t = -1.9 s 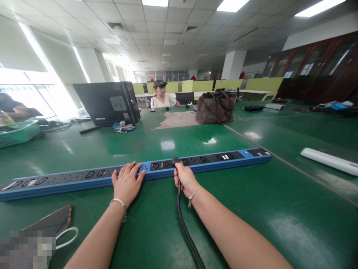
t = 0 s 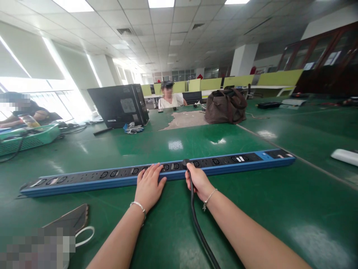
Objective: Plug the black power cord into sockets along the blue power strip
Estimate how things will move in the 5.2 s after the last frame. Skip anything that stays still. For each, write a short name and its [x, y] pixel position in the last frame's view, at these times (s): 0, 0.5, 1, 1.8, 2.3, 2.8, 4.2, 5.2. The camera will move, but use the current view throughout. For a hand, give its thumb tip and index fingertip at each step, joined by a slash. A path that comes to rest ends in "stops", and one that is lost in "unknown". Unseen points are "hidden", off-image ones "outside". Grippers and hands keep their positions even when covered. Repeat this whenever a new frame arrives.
black power cord with plug: [194, 217] [195, 220] [197, 224] [195, 222] [214, 223] [260, 224] [262, 228] [263, 228]
right hand: [187, 165]/[186, 176] [187, 165]/[186, 176] [185, 164]/[184, 174] [186, 165]/[184, 176] [206, 149]/[203, 160] [234, 157]/[236, 164] [230, 159]/[234, 168] [230, 159]/[229, 165]

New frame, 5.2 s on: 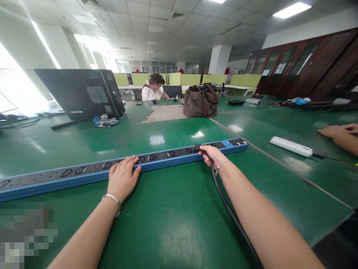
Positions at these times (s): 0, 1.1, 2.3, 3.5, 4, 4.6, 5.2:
black power cord with plug: [222, 199] [236, 195] [252, 194] [248, 186] [247, 185] [265, 189] [262, 188]
right hand: [201, 147]/[200, 152] [222, 133]/[217, 141] [228, 140]/[226, 145] [226, 143]/[226, 148] [225, 143]/[224, 148] [243, 129]/[240, 134] [234, 142]/[234, 147]

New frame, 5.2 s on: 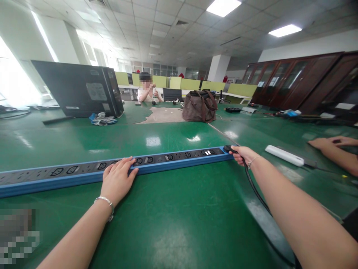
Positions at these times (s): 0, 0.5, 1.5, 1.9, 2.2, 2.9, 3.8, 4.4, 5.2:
black power cord with plug: [258, 196] [261, 191] [261, 194] [266, 199] [259, 198] [253, 196] [251, 194] [247, 189] [246, 189]
right hand: [232, 148]/[231, 153] [231, 148]/[231, 153] [239, 142]/[237, 147] [239, 140]/[238, 145] [229, 145]/[228, 150] [226, 148]/[224, 152] [224, 149]/[224, 154] stops

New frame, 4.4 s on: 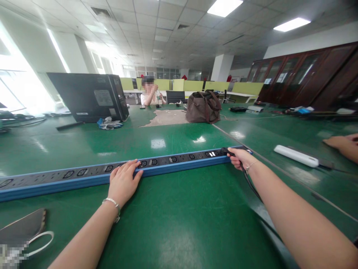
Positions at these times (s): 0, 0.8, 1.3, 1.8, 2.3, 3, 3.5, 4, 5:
black power cord with plug: [255, 191] [254, 192] [255, 192] [253, 194] [251, 191] [237, 197] [231, 199] stops
right hand: [229, 149]/[229, 155] [227, 149]/[228, 156] [228, 149]/[229, 155] [228, 149]/[228, 155] [228, 149]/[229, 154] [211, 148]/[211, 153] [206, 151]/[205, 156] [205, 152]/[204, 157] [203, 153]/[203, 159]

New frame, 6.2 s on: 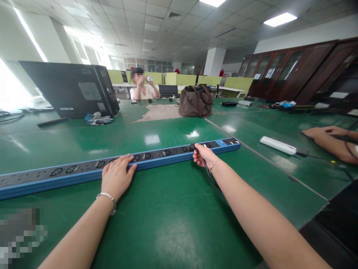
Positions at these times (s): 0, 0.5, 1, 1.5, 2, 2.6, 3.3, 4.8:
black power cord with plug: [215, 184] [196, 185] [172, 189] [171, 193] [179, 203] [177, 204] [171, 203] [171, 203]
right hand: [195, 146]/[195, 153] [181, 135]/[179, 143] [161, 149]/[157, 155] [159, 150]/[155, 156] [159, 151]/[155, 161] [176, 155]/[176, 160] [169, 158]/[168, 151] [170, 159]/[168, 151]

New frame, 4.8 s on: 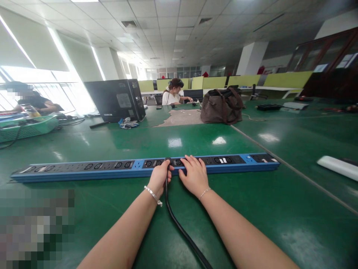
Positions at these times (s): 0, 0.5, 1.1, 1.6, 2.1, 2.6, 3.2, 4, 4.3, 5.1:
black power cord with plug: [175, 220] [161, 213] [118, 220] [114, 222] [115, 223] [116, 223] [121, 224] [105, 221] [76, 224] [82, 227]
left hand: [169, 160]/[172, 169] [152, 138]/[156, 149] [132, 158]/[132, 167] [135, 159]/[132, 170] [136, 160]/[134, 172] [137, 161]/[135, 172] [138, 159]/[136, 171] [111, 143]/[112, 156] [95, 155]/[93, 167] [107, 163]/[105, 168]

